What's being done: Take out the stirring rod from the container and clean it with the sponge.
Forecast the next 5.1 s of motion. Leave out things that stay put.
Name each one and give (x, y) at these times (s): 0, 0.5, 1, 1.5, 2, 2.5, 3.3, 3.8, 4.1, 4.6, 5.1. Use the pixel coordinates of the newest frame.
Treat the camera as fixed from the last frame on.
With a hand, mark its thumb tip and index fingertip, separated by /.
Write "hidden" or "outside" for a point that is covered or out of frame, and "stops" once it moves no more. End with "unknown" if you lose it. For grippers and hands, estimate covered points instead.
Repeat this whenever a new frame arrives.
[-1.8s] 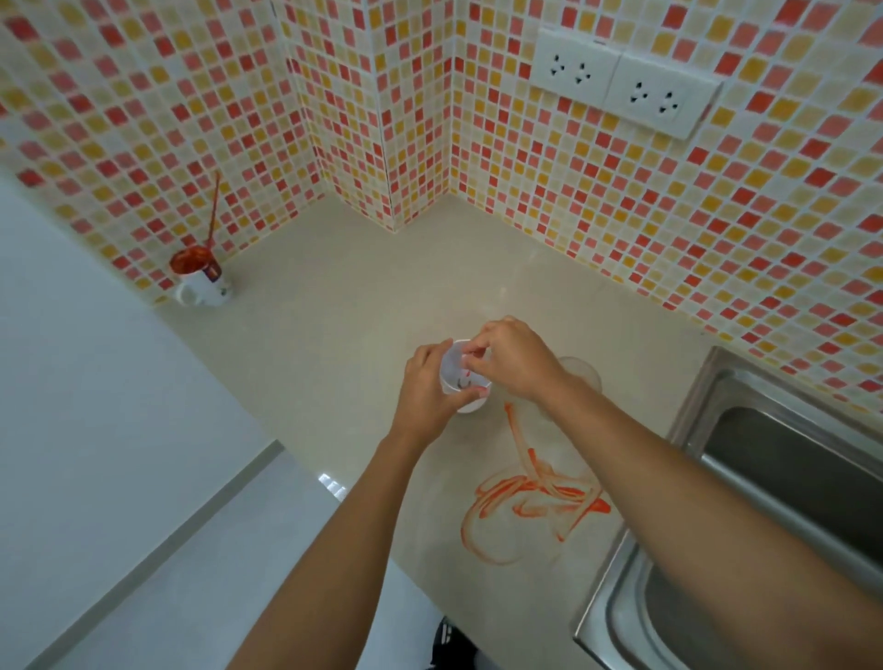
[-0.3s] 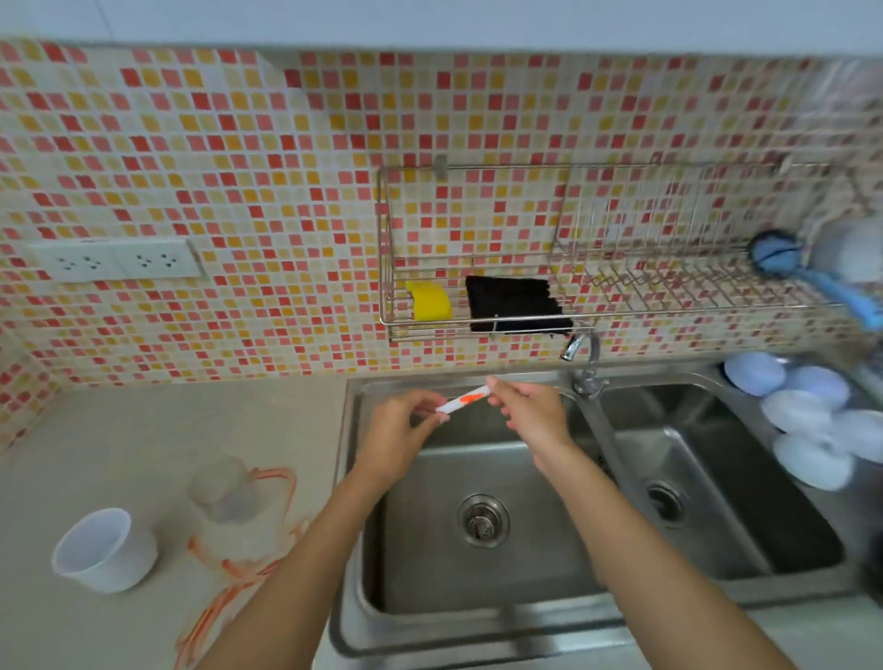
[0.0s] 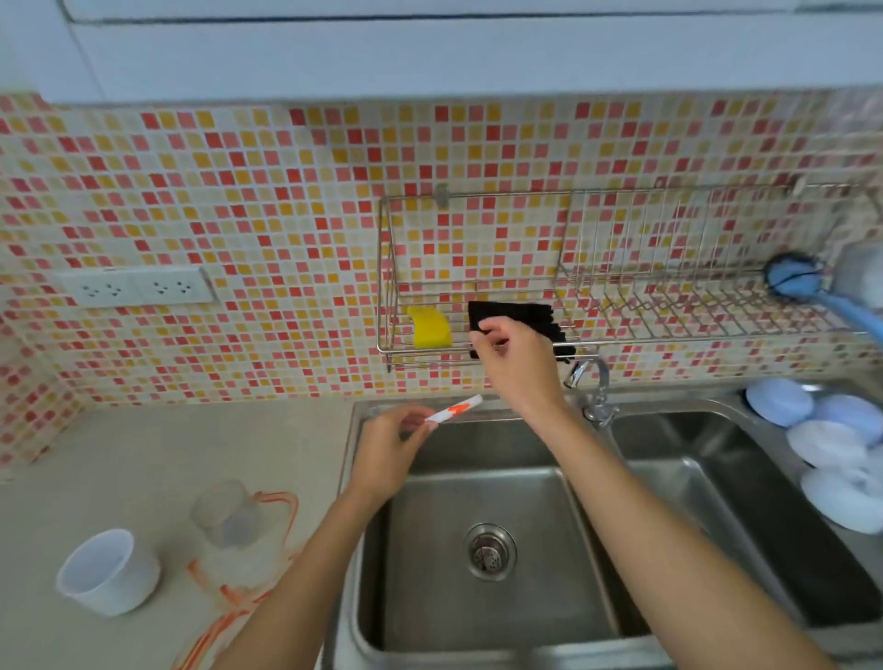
white stirring rod: (453, 410) (420, 399) (478, 414) (507, 426) (533, 437) (540, 426) (527, 425) (524, 425) (541, 431) (552, 430) (566, 415)
yellow and green sponge: (429, 326) (418, 315) (490, 403) (511, 431) (530, 431) (546, 427) (534, 431) (534, 432) (536, 437) (556, 432) (596, 426)
left hand: (431, 425)/(434, 414) (403, 411)/(401, 404) (474, 417)/(476, 413) (505, 434)/(511, 437) (529, 440)/(525, 441) (529, 428)/(529, 429) (531, 430)/(529, 418) (527, 429)/(524, 418) (531, 423)/(528, 430) (545, 426)/(548, 434) (554, 413)/(553, 415)
right hand: (474, 329)/(478, 325) (418, 315)/(421, 305) (493, 429)/(486, 394) (518, 454)/(512, 419) (549, 436)/(539, 429) (555, 453)/(555, 414) (549, 460)/(539, 422) (541, 456)/(534, 419) (543, 446)/(538, 425) (561, 443)/(555, 421) (598, 435)/(618, 400)

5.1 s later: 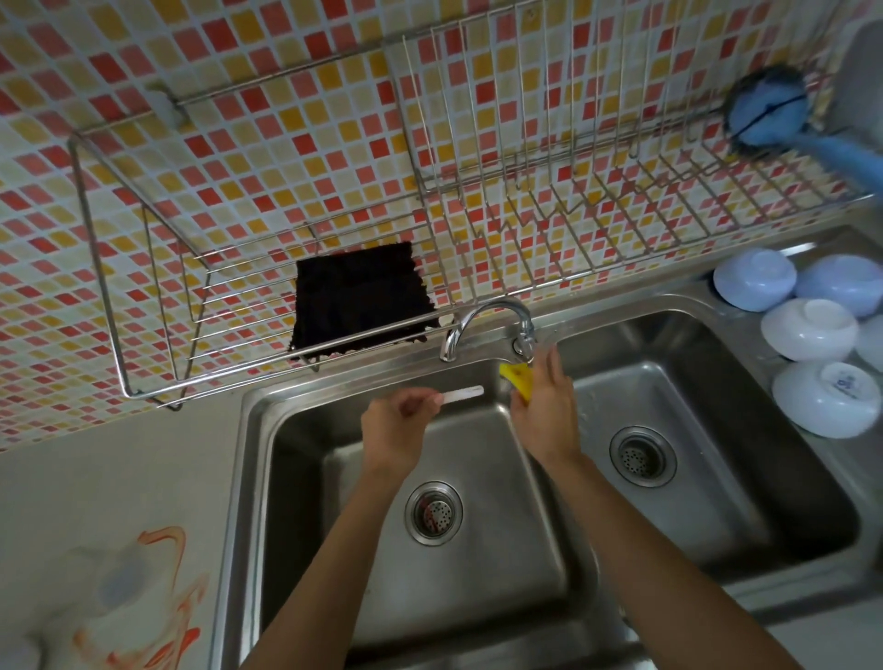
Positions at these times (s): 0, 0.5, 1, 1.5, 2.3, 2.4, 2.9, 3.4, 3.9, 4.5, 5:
white stirring rod: (457, 395) (476, 377) (470, 377) (450, 380) (396, 420) (385, 435) (376, 447) (384, 446) (378, 475) (369, 513) (273, 540)
yellow and green sponge: (517, 378) (514, 382) (516, 392) (508, 398) (488, 399) (473, 401) (463, 392) (506, 374) (519, 382) (456, 467) (296, 409)
left hand: (439, 397)/(441, 398) (457, 382)/(456, 367) (461, 385)/(457, 370) (436, 386)/(434, 373) (382, 426)/(379, 416) (370, 441)/(366, 430) (361, 451)/(356, 440) (369, 449)/(365, 436) (382, 484)/(380, 493) (377, 515)/(373, 509) (271, 543)/(271, 528)
right hand: (516, 393)/(536, 344) (505, 392)/(522, 346) (512, 402)/(530, 354) (503, 412)/(511, 365) (474, 392)/(477, 371) (461, 383)/(452, 382) (459, 379)/(451, 393) (502, 358)/(495, 363) (506, 382)/(521, 350) (446, 467)/(452, 477) (254, 400)/(246, 349)

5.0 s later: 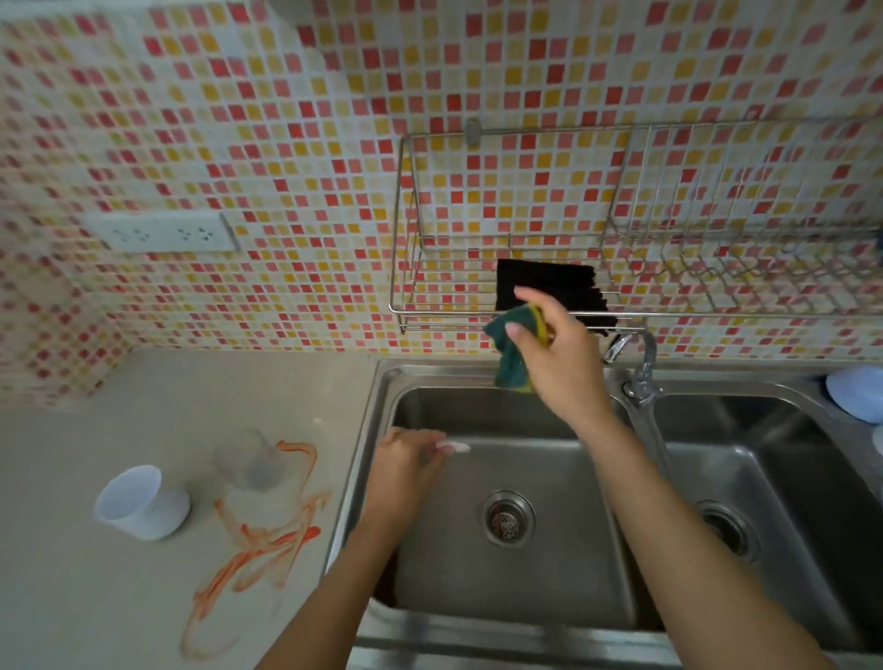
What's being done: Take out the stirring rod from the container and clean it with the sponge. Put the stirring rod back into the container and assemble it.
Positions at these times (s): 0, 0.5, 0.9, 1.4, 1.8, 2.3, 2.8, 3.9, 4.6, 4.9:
white stirring rod: (451, 446) (350, 429) (284, 447) (147, 451) (79, 453) (60, 489) (87, 473) (134, 492) (116, 494) (129, 495)
white plastic container: (142, 503) (142, 503) (142, 503) (142, 503) (142, 503) (158, 499) (163, 499) (161, 496) (142, 499) (153, 499)
yellow and green sponge: (517, 345) (464, 289) (478, 287) stops
left hand: (450, 447)/(450, 437) (356, 438)/(356, 422) (291, 450)/(295, 442) (139, 449)/(135, 456) (57, 476)/(73, 465) (58, 501)/(50, 497) (97, 478)/(99, 451) (133, 510)/(131, 498) (132, 516)/(107, 478) (145, 523)/(117, 488)
right hand: (511, 323)/(513, 288) (476, 279)/(488, 269) (428, 320)/(439, 299) (312, 453)/(308, 426) (195, 500)/(198, 468) (111, 540)/(143, 469) (104, 532)/(130, 472) (99, 530)/(133, 475) (232, 490)/(269, 435) (213, 482)/(247, 434)

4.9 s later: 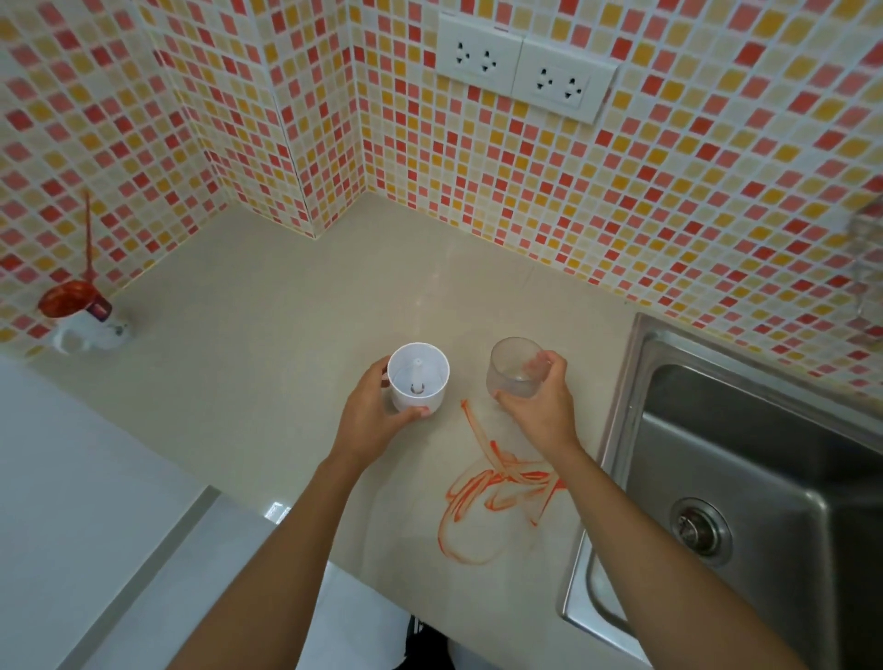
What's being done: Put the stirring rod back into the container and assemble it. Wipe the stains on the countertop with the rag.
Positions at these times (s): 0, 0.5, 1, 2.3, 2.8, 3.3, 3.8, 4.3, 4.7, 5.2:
white stirring rod: (417, 373) (418, 372) (424, 337) hidden hidden hidden hidden hidden hidden hidden
white plastic container: (418, 378) (418, 377) (413, 366) (530, 361) (514, 354) (520, 359) stops
clear plastic cup: (516, 369) (508, 379) (514, 382) (546, 387) (506, 388) hidden hidden hidden hidden hidden
left hand: (432, 411)/(402, 358) (437, 415)/(407, 356) (434, 384)/(390, 336) (534, 402)/(540, 312) (510, 389)/(512, 326) (551, 308)/(548, 251) outside outside outside (790, 370)/(757, 268)
right hand: (490, 392)/(535, 356) (485, 403)/(526, 359) (496, 409)/(535, 363) (519, 395)/(559, 347) (506, 388)/(532, 347) (652, 357)/(652, 327) outside outside outside outside

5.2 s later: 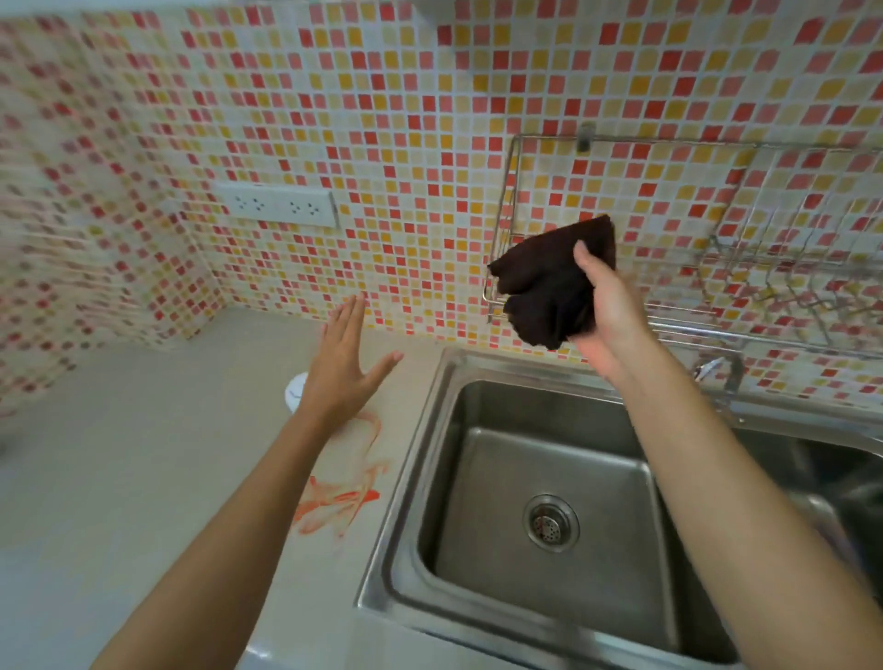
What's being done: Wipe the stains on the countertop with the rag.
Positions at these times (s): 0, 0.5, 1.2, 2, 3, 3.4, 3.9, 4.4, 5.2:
white plastic container: (298, 394) (307, 399) (319, 393) (245, 352) (157, 386) (163, 399) (163, 402) (143, 398) (195, 397)
clear plastic cup: hidden hidden (315, 423) (272, 387) (189, 417) (195, 432) (193, 439) (173, 432) hidden
black rag: (552, 282) (371, 474) (369, 462) (371, 416) (295, 421) (286, 534) (255, 458) (236, 495) (370, 378)
left hand: (401, 350)/(360, 293) (316, 415)/(282, 375) (329, 421)/(307, 380) (270, 374)/(235, 349) (187, 404)/(147, 377) (194, 416)/(154, 392) (192, 422)/(150, 395) (173, 416)/(129, 388) (215, 417)/(182, 383)
right hand: (568, 248)/(555, 254) (336, 475)/(362, 443) (337, 460)/(353, 433) (339, 413)/(353, 394) (254, 428)/(265, 406) (235, 557)/(248, 519) (203, 475)/(212, 452) (185, 515)/(193, 488) (344, 371)/(357, 356)

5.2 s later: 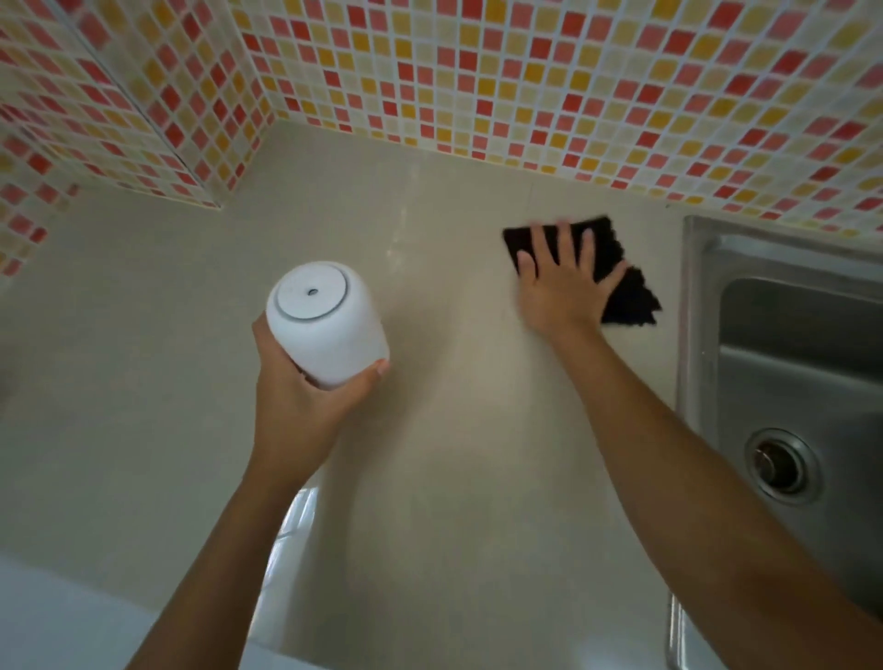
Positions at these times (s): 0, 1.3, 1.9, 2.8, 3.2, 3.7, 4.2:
white plastic container: (327, 322) (326, 302) (206, 341) (328, 270) (298, 244) (215, 213) (285, 222)
clear plastic cup: hidden hidden (290, 412) (391, 340) (360, 314) (293, 280) hidden
black rag: (581, 271) (582, 420) (492, 375) (462, 535) (570, 323) (377, 454) (435, 397)
left hand: (384, 367)/(295, 294) (391, 348)/(300, 288) (294, 383)/(173, 326) (398, 309)/(304, 253) (367, 285)/(272, 231) (292, 249)/(182, 197) (350, 265)/(252, 196)
right hand: (531, 256)/(542, 227) (520, 426)/(530, 380) (433, 386)/(445, 342) (395, 587)/(388, 528) (520, 309)/(528, 267) (325, 481)/(305, 445) (383, 406)/(381, 361)

